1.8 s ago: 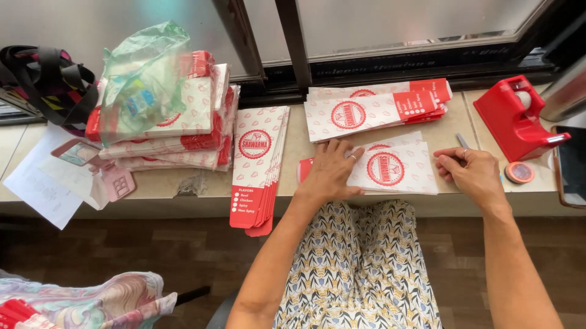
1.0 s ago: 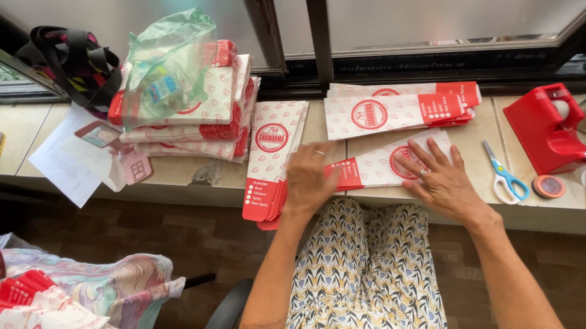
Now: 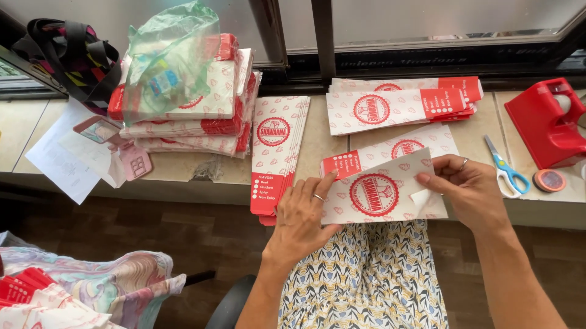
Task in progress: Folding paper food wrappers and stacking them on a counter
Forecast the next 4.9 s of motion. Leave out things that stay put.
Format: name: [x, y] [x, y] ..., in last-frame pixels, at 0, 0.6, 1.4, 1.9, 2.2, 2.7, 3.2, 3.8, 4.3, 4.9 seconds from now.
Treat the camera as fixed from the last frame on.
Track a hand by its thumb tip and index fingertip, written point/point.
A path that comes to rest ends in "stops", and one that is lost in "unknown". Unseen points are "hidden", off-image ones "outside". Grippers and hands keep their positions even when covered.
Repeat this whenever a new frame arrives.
bunch of red-and-white shawarma wrappers: [362, 196] [366, 203] [266, 203] [335, 208] [352, 213] [263, 203] [350, 213] [349, 214] [261, 209] [349, 217]
left hand: [341, 228]/[333, 173] [341, 236]/[332, 186] [250, 238]/[233, 205] [309, 240]/[299, 199] [326, 247]/[317, 201] [249, 240]/[231, 205] [325, 244]/[315, 202] [324, 248]/[314, 204] [247, 245]/[228, 211] [324, 253]/[314, 206]
right hand: [421, 179]/[422, 169] [432, 186]/[428, 174] [452, 152]/[453, 151] [411, 187]/[408, 172] [411, 189]/[411, 183] [463, 155]/[464, 152] [402, 196]/[402, 189] [417, 189]/[421, 181] [468, 155]/[466, 155] [410, 192]/[408, 181]

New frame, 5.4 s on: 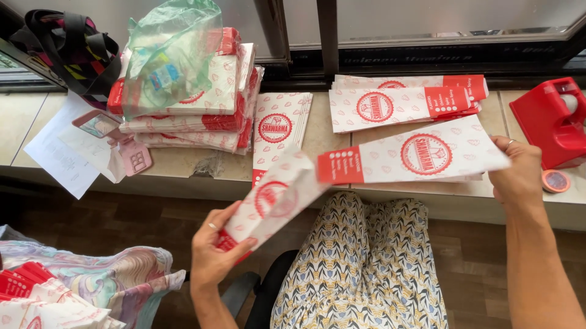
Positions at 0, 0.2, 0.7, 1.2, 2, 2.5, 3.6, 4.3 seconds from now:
bunch of red-and-white shawarma wrappers: [269, 202] [270, 204] [352, 214] [291, 209] [344, 215] [255, 206] [392, 154] [392, 154]
red-and-white shawarma wrapper: hidden hidden hidden [405, 166] [397, 148] hidden hidden hidden
bunch of red-and-white shawarma wrappers: hidden hidden hidden hidden [277, 144] [277, 144] [274, 148] [359, 194]
left hand: [255, 239]/[238, 203] [255, 240]/[237, 205] [326, 248]/[317, 201] [272, 243]/[259, 207] [316, 251]/[306, 204] [236, 251]/[217, 210] [282, 178]/[264, 162] [344, 240]/[315, 180]
right hand: [475, 149]/[473, 141] [483, 145]/[480, 141] [409, 196]/[408, 182] [463, 148]/[469, 145] [418, 183]/[414, 176] [491, 140]/[481, 143] [422, 173]/[421, 160] [416, 184]/[419, 169]

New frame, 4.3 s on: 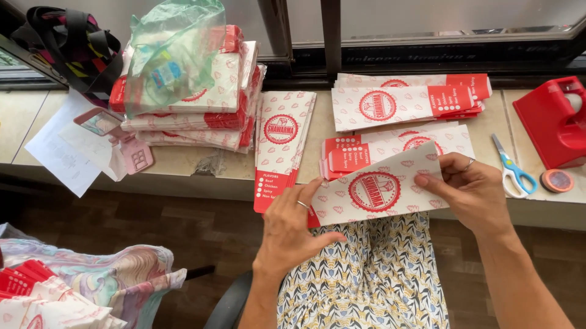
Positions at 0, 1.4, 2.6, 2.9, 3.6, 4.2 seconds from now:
bunch of red-and-white shawarma wrappers: [364, 193] [265, 192] [317, 206] [262, 197] [348, 208] [299, 204]
red-and-white shawarma wrapper: hidden hidden [406, 168] [408, 157] [403, 151] hidden
red-and-white shawarma wrapper: hidden hidden hidden hidden [404, 184] [405, 157]
left hand: [348, 239]/[319, 179] [248, 237]/[233, 204] [290, 240]/[281, 204] [243, 240]/[228, 211] [312, 242]/[307, 204] [272, 244]/[262, 212]
right hand: [420, 183]/[423, 168] [484, 148]/[484, 146] [477, 164]/[464, 157] [486, 144]/[480, 142] [428, 184]/[426, 168] [485, 139]/[481, 132]

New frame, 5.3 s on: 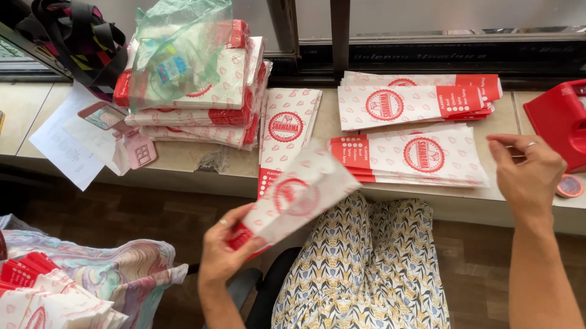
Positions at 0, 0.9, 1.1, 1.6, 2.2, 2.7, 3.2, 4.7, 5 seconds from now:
bunch of red-and-white shawarma wrappers: [291, 198] [323, 210] [261, 201] [345, 213] [251, 191] [396, 157] [402, 152] [393, 151] [393, 151]
red-and-white shawarma wrapper: hidden [404, 181] [421, 155] [409, 151] hidden hidden hidden hidden hidden
bunch of red-and-white shawarma wrappers: hidden hidden hidden hidden hidden [283, 148] [283, 148] [361, 197] [366, 198]
left hand: [263, 239]/[253, 208] [289, 242]/[284, 207] [238, 244]/[224, 214] [308, 245]/[302, 207] [235, 240]/[218, 206] [354, 180]/[356, 144] [372, 195]/[374, 140] [354, 233]/[328, 177] [344, 231]/[332, 184]
right hand: [496, 143]/[494, 136] [461, 169]/[459, 151] [479, 147]/[483, 143] [411, 197]/[411, 182] [488, 152]/[484, 148] [460, 171]/[459, 154] [448, 186]/[452, 143] [424, 189]/[426, 173] [446, 176]/[433, 172]

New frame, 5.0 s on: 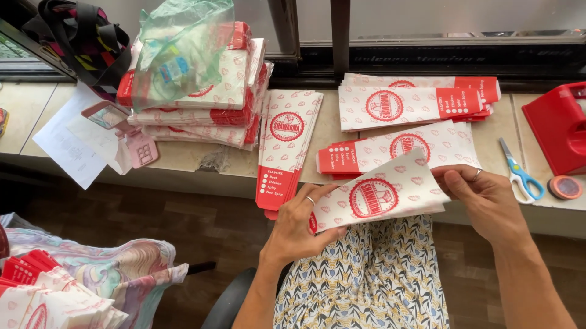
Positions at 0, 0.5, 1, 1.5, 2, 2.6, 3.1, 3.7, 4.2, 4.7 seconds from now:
bunch of red-and-white shawarma wrappers: [368, 198] [371, 211] [274, 199] [350, 208] [358, 211] [256, 198] [355, 210] [337, 211] [286, 204] [341, 212]
red-and-white shawarma wrapper: hidden hidden hidden hidden hidden hidden hidden [397, 189] [408, 149] [408, 149]
left hand: [345, 230]/[335, 184] [342, 242]/[335, 195] [260, 234]/[247, 203] [322, 238]/[315, 199] [332, 242]/[325, 201] [242, 237]/[225, 206] [330, 244]/[321, 200] [311, 241]/[303, 203] [267, 243]/[253, 208] [314, 243]/[307, 202]
right hand: [447, 177]/[435, 173] [439, 190]/[437, 174] [492, 165]/[488, 164] [425, 192]/[424, 176] [434, 185]/[432, 181] [487, 148]/[484, 147] [423, 191]/[419, 183] [453, 170]/[454, 156] [497, 143]/[493, 138] [440, 181]/[440, 172]

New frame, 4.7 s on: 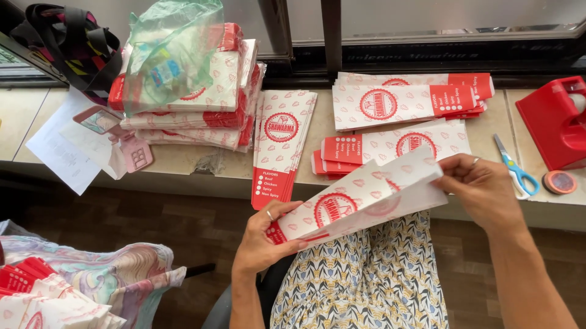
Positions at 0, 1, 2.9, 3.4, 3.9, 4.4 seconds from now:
bunch of red-and-white shawarma wrappers: [334, 211] [354, 212] hidden hidden hidden hidden
red-and-white shawarma wrapper: [385, 194] [399, 151] hidden hidden hidden hidden
red-and-white shawarma wrapper: hidden hidden [497, 193] [386, 214] [324, 207] [315, 204]
red-and-white shawarma wrapper: hidden hidden hidden hidden [410, 176] [406, 150]
left hand: [307, 243]/[300, 203] [328, 245]/[319, 200] [371, 157]/[365, 147] [365, 242]/[367, 186] [301, 240]/[293, 195] [290, 242]/[284, 200]
right hand: [433, 179]/[432, 169] [419, 188]/[426, 185] [555, 224]/[558, 181] [455, 202]/[458, 189] [470, 158]/[475, 152] [468, 145]/[463, 141]

